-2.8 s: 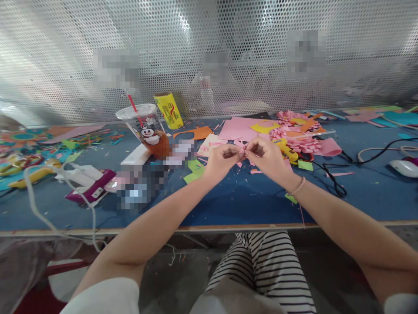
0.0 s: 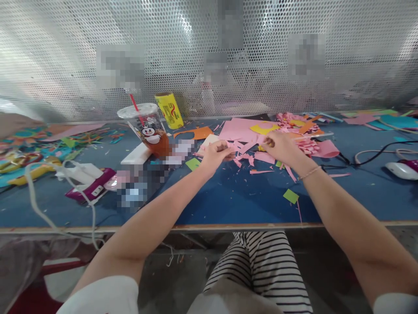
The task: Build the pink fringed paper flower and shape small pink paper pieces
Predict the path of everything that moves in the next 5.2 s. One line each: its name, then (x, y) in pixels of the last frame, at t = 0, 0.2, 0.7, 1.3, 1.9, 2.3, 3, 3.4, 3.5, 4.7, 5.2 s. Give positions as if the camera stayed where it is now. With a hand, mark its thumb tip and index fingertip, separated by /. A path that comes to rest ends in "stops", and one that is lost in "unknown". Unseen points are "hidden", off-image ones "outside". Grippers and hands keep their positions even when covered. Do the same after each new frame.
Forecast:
yellow hot glue gun: (264, 147) (264, 147) (264, 147) (264, 147) (264, 147) (264, 147) (264, 147) (277, 146) (277, 146) (275, 136) (259, 135)
small pink paper piece: (231, 148) (236, 148) (239, 149) (220, 140) (221, 141) (233, 144) (230, 145) (231, 145) (232, 145) (230, 149) (230, 151)
left hand: (236, 149)/(230, 150) (238, 152)/(234, 152) (238, 153)/(239, 152) (219, 142)/(218, 149) (218, 145)/(217, 149) (232, 148)/(231, 149) (230, 144)/(228, 145) (231, 148)/(231, 145) (231, 147)/(232, 144) (230, 149)/(228, 146) (232, 151)/(229, 148)
right hand: (264, 147)/(264, 145) (244, 157)/(240, 149) (244, 153)/(241, 152) (255, 140)/(256, 141) (255, 142)/(255, 143) (247, 149)/(247, 149) (257, 180)/(251, 177) (274, 152)/(281, 151) (274, 153)/(280, 152) (274, 143)/(282, 137) (262, 145)/(267, 135)

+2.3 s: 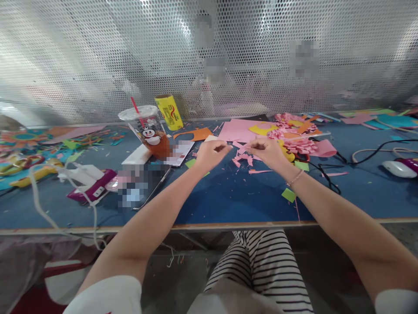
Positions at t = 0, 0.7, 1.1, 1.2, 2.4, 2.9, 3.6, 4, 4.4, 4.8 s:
yellow hot glue gun: (285, 153) (285, 153) (275, 146) (275, 146) (273, 137) (257, 135) (256, 137) (255, 135) (263, 130) (263, 130)
small pink paper piece: (231, 145) (228, 146) (229, 145) (230, 145) (228, 149) (229, 151) (231, 151) (227, 152) (206, 138) (208, 138)
left hand: (230, 149)/(230, 150) (228, 145)/(226, 145) (230, 148)/(230, 145) (230, 147)/(230, 145) (229, 150)/(227, 146) (230, 151)/(228, 149) (229, 148)/(225, 146) (229, 148)/(226, 147) (204, 139)/(206, 139) (207, 141)/(207, 140)
right hand: (245, 150)/(245, 149) (255, 179)/(249, 177) (272, 152)/(279, 151) (272, 153)/(278, 152) (272, 143)/(280, 137) (260, 145)/(265, 135) (260, 147)/(264, 137) (257, 148)/(262, 136) (262, 142)/(268, 132) (262, 142)/(268, 132)

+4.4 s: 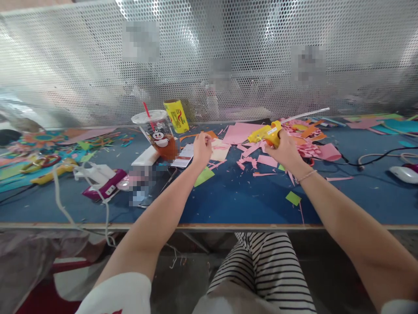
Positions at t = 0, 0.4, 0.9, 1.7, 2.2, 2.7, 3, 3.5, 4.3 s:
yellow hot glue gun: (267, 133) (267, 134) (259, 139) (259, 138) (283, 143) (293, 151) stops
pink fringed paper strip: (247, 161) (247, 161) (247, 161) (247, 161) (247, 161) (248, 163) (249, 158) (248, 157) (247, 153)
small pink paper piece: (212, 140) (214, 141) (233, 151) (235, 150) (235, 153) (244, 159) hidden hidden hidden
left hand: (210, 142)/(212, 142) (213, 143)/(212, 143) (234, 151)/(230, 149) (233, 151)/(230, 148) (238, 156)/(236, 150) (247, 163)/(242, 157) (241, 159)/(246, 155) (242, 164)/(245, 157) (239, 156)/(234, 154)
right hand: (267, 145)/(272, 136) (267, 145)/(273, 135) (262, 149)/(266, 139) (264, 149)/(267, 141) (276, 146)/(281, 141) (248, 162)/(246, 162) (255, 155)/(255, 156) (251, 157)/(251, 158) (260, 142)/(260, 143)

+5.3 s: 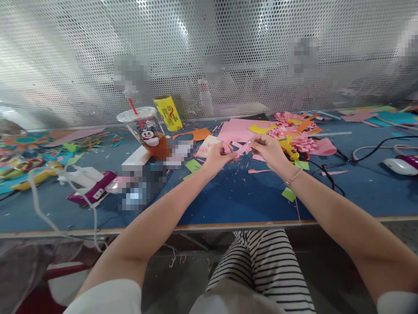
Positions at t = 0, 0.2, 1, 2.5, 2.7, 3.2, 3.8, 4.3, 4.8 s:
pink fringed paper strip: (241, 151) (241, 151) (239, 151) (238, 150) (238, 150) (239, 153) (237, 163) (238, 161) (235, 164)
left hand: (240, 154)/(233, 152) (240, 155)/(232, 152) (237, 152)/(233, 154) (236, 152)/(228, 143) (233, 146)/(227, 142) (233, 148)/(230, 150) (233, 154)/(223, 160) (236, 150)/(236, 153) (228, 151)/(228, 152)
right hand: (248, 143)/(250, 143) (248, 144)/(250, 143) (248, 146)/(253, 143) (248, 146)/(253, 143) (249, 144)/(252, 142) (249, 143)/(252, 142) (243, 150)/(245, 151) (239, 154)/(241, 150) (240, 158)/(241, 160)

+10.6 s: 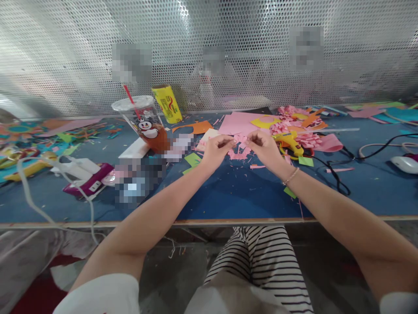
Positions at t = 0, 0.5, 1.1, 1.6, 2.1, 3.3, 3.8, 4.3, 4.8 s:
yellow hot glue gun: (288, 142) (288, 142) (288, 142) (288, 142) (288, 142) hidden (281, 137) (284, 129) (260, 134)
pink fringed paper strip: (239, 153) (239, 153) (240, 153) (243, 154) (244, 155) (237, 169) (239, 167) (240, 163) (239, 163)
left hand: (237, 142)/(236, 142) (236, 142)/(237, 141) (239, 143)/(240, 142) (241, 145)/(242, 143) (241, 146)/(243, 145) (242, 158)/(244, 157) (237, 160)/(236, 151) (234, 160)/(235, 157) (233, 158)/(231, 153)

